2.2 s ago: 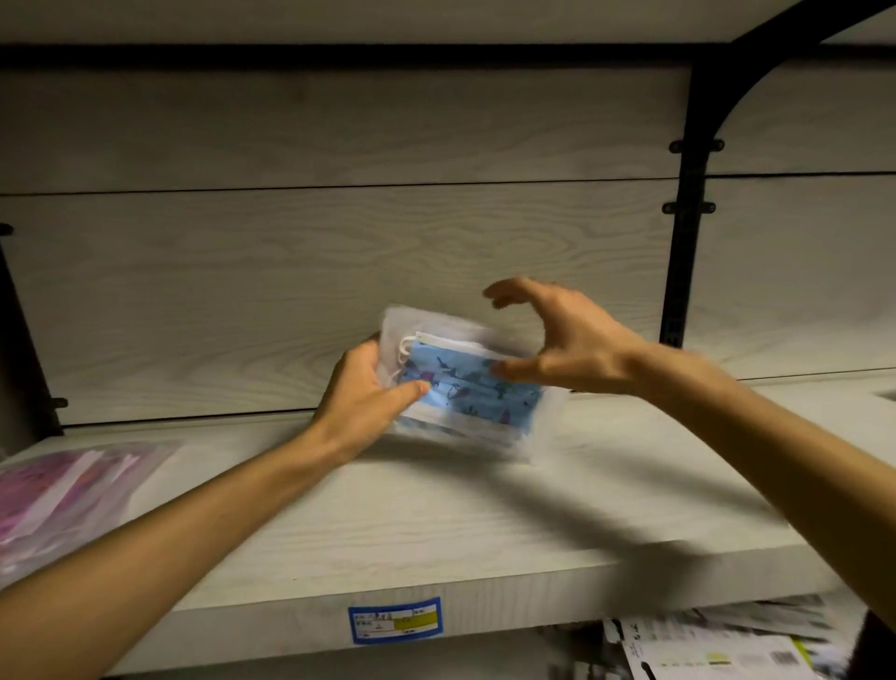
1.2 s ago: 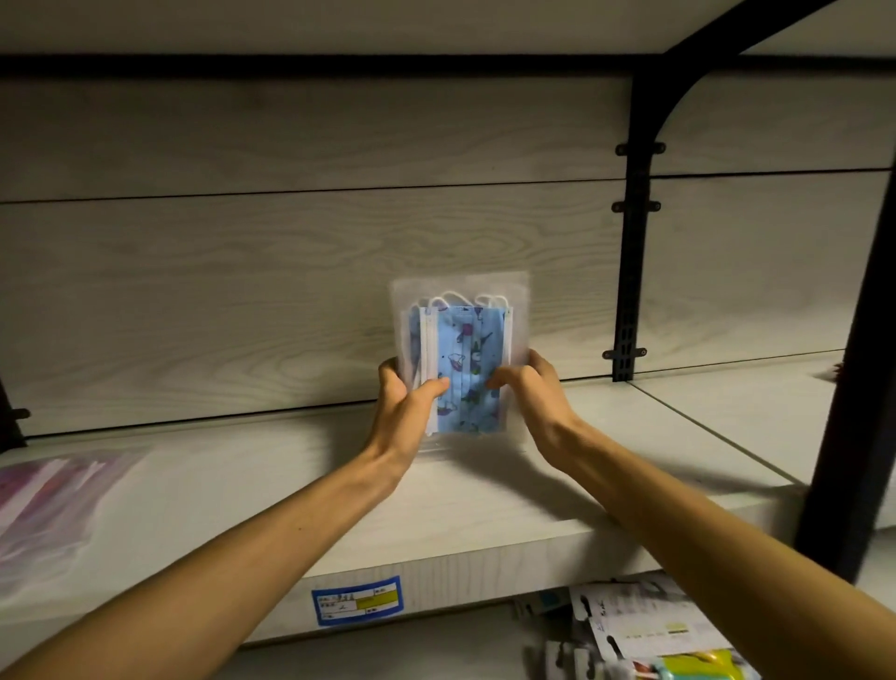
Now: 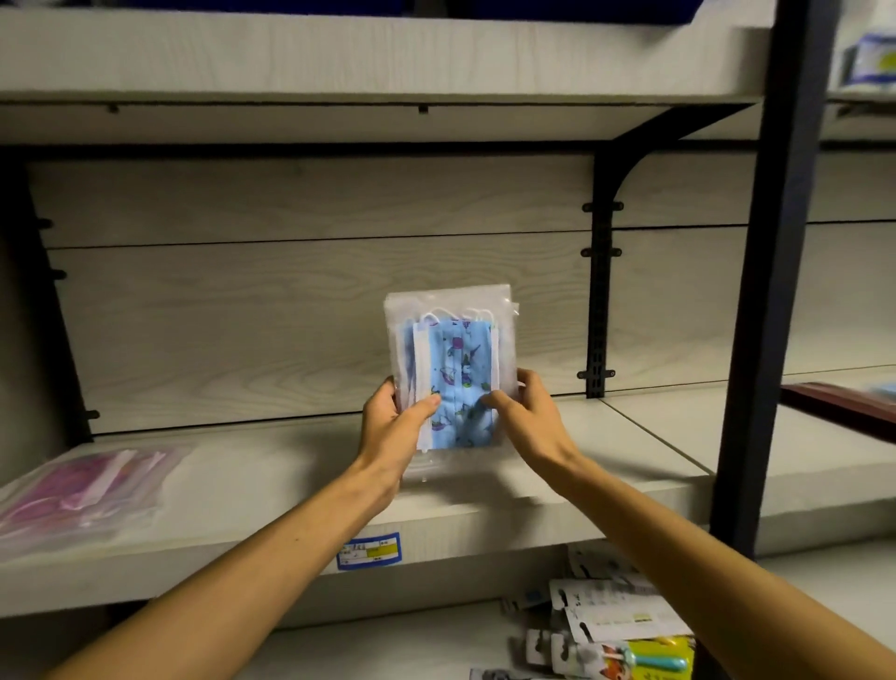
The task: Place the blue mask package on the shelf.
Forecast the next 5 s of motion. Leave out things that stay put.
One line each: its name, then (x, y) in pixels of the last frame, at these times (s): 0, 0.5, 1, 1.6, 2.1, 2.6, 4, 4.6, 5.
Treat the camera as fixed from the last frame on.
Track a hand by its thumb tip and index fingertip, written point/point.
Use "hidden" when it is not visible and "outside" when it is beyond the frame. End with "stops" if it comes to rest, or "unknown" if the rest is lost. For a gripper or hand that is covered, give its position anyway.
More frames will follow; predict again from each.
stack of blue patterned mask packages: (455, 381) (525, 456) (566, 439) (589, 436) (591, 433) (591, 433) (547, 385) (497, 357) (528, 355)
left hand: (436, 400)/(428, 379) (488, 443)/(503, 448) (539, 417)/(555, 429) (567, 399)/(589, 424) (590, 469)/(598, 429) (610, 458)/(581, 416) (521, 398)/(511, 383) (497, 373)/(489, 364) (504, 379)/(483, 366)
right hand: (487, 401)/(497, 380) (556, 450)/(560, 448) (586, 426)/(595, 430) (605, 421)/(621, 431) (609, 434)/(620, 435) (610, 428)/(629, 434) (571, 389)/(563, 361) (569, 391)/(572, 391) (585, 377)/(575, 373)

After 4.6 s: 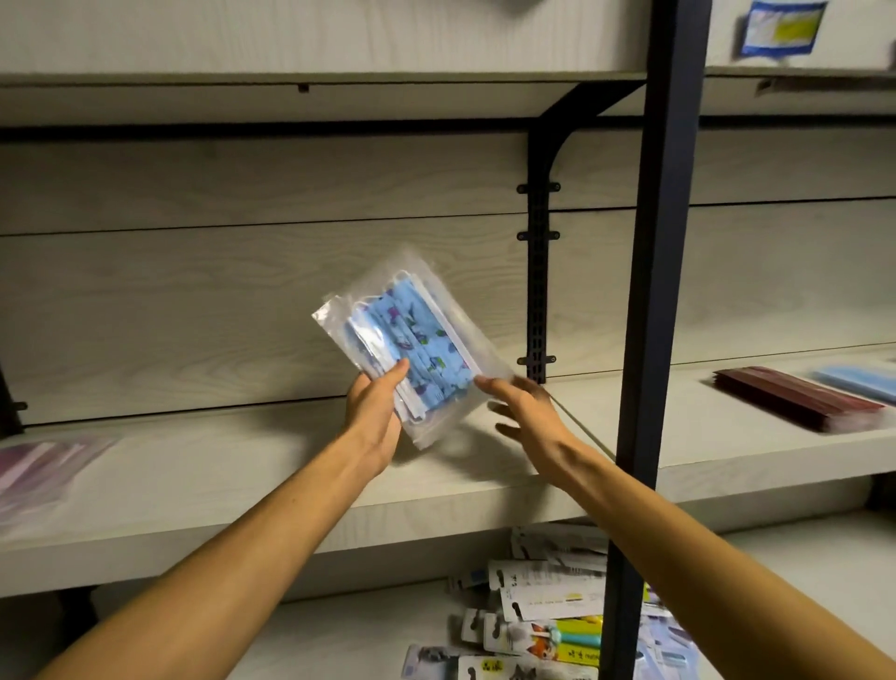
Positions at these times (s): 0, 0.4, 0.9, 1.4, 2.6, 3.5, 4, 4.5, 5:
stack of blue patterned mask packages: (413, 348) (438, 346) (427, 417) (430, 418) (438, 420) (538, 410) (835, 387) (770, 391) (699, 404)
left hand: (410, 365)/(406, 355) (406, 372)/(397, 357) (393, 422)/(372, 400) (397, 418)/(388, 399) (401, 414)/(381, 389) (469, 397)/(464, 364) (813, 461)/(731, 439) (746, 419)/(728, 404) (657, 401)/(661, 400)
right hand: (476, 383)/(491, 381) (492, 368)/(488, 364) (484, 398)/(484, 377) (537, 384)/(520, 378) (490, 394)/(506, 376) (618, 404)/(617, 383) outside (841, 416)/(828, 419) (768, 403)/(758, 404)

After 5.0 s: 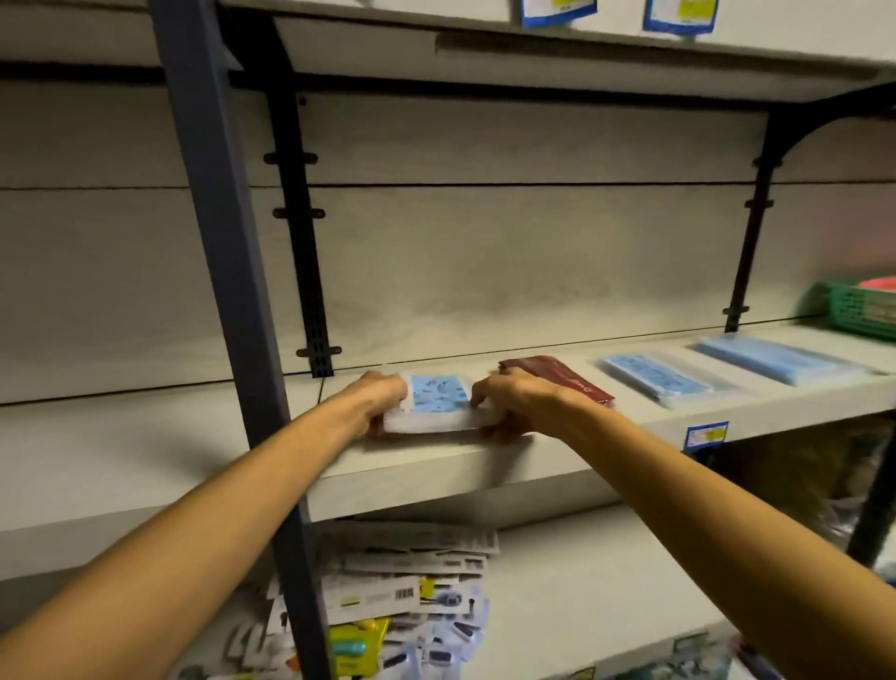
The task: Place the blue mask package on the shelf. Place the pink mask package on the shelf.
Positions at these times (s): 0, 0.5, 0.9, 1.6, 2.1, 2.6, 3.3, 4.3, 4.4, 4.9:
left hand: (397, 397)/(405, 395) (403, 371)/(396, 399) (423, 406)/(404, 410) (432, 469)/(400, 409) outside outside outside outside outside outside
right hand: (479, 399)/(485, 399) (470, 392)/(492, 410) (469, 413)/(498, 420) (458, 435)/(470, 387) outside outside outside outside outside outside

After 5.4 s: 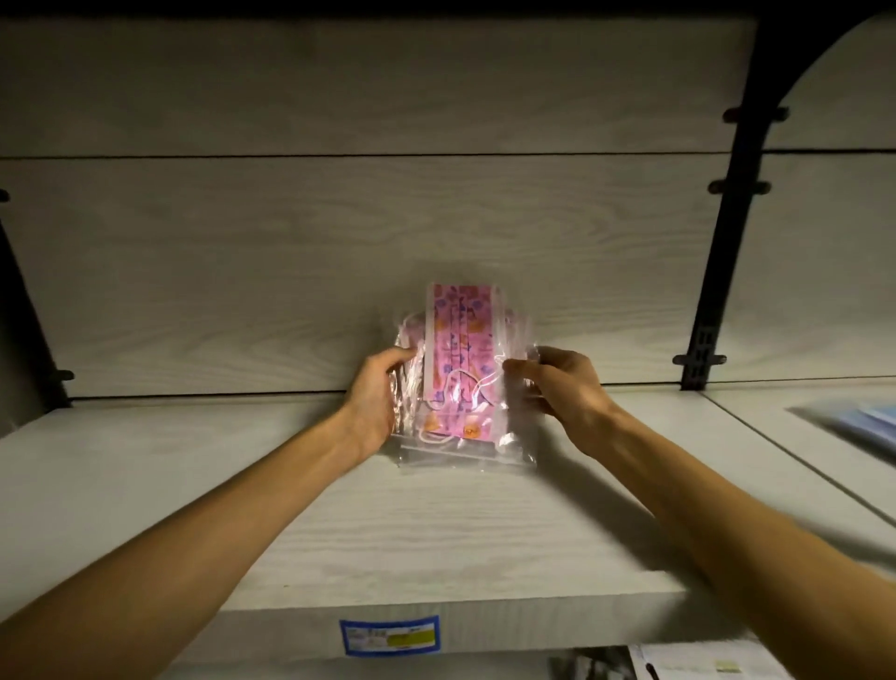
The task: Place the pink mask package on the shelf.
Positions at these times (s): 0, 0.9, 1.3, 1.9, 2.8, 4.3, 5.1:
stack of pink patterned mask packages: (462, 369) (466, 378) (474, 380) (479, 384) (481, 390) (505, 369) (487, 357)
left hand: (418, 354)/(443, 370) (426, 367)/(433, 380) (418, 367)/(420, 376) (421, 363)/(417, 374) (416, 363)/(425, 372) (411, 401)/(459, 359) (424, 364)/(449, 369)
right hand: (505, 370)/(516, 379) (524, 364)/(516, 356) (535, 364)/(539, 371) (527, 372)/(528, 370) (530, 372)/(535, 386) (545, 349)/(544, 351) (528, 339)/(525, 326)

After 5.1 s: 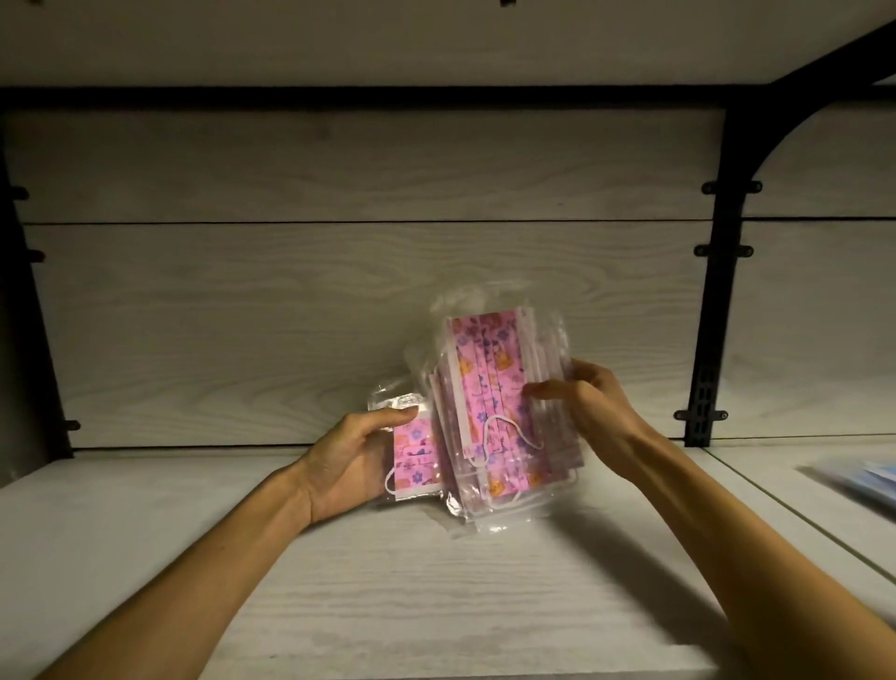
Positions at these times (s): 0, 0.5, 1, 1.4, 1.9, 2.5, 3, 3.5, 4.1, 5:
stack of pink patterned mask packages: (487, 411) (476, 449) (468, 459) (476, 461) (492, 475) (505, 473) (521, 472) (524, 473) (545, 452) (554, 425)
left hand: (424, 418)/(449, 423) (375, 355)/(441, 410) (375, 365)/(436, 415) (427, 469)/(437, 441) (444, 472)/(448, 445) (490, 486)/(466, 444) (469, 439)/(452, 421) (483, 461)/(469, 442) (507, 445)/(500, 408) (522, 436)/(508, 425)
right hand: (527, 393)/(524, 381) (497, 415)/(495, 420) (484, 415)/(468, 396) (500, 420)/(518, 349) (562, 482)/(557, 476) (579, 444)/(585, 413) (599, 470)/(599, 444) (592, 471)/(602, 456) (591, 432)/(571, 374) (601, 459)/(588, 439)

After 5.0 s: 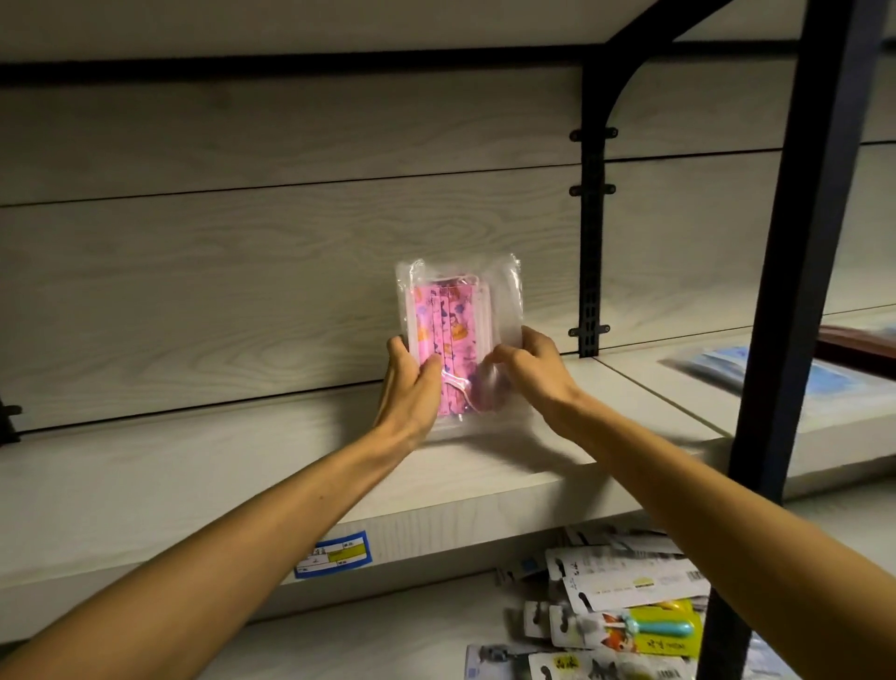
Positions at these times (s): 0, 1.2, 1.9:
stack of pink patterned mask packages: (456, 344) (524, 414) (571, 397)
left hand: (431, 355)/(420, 349) (520, 464)/(504, 403) (582, 421)/(563, 393)
right hand: (493, 364)/(486, 352) (565, 438)/(594, 413) (613, 400)/(620, 413)

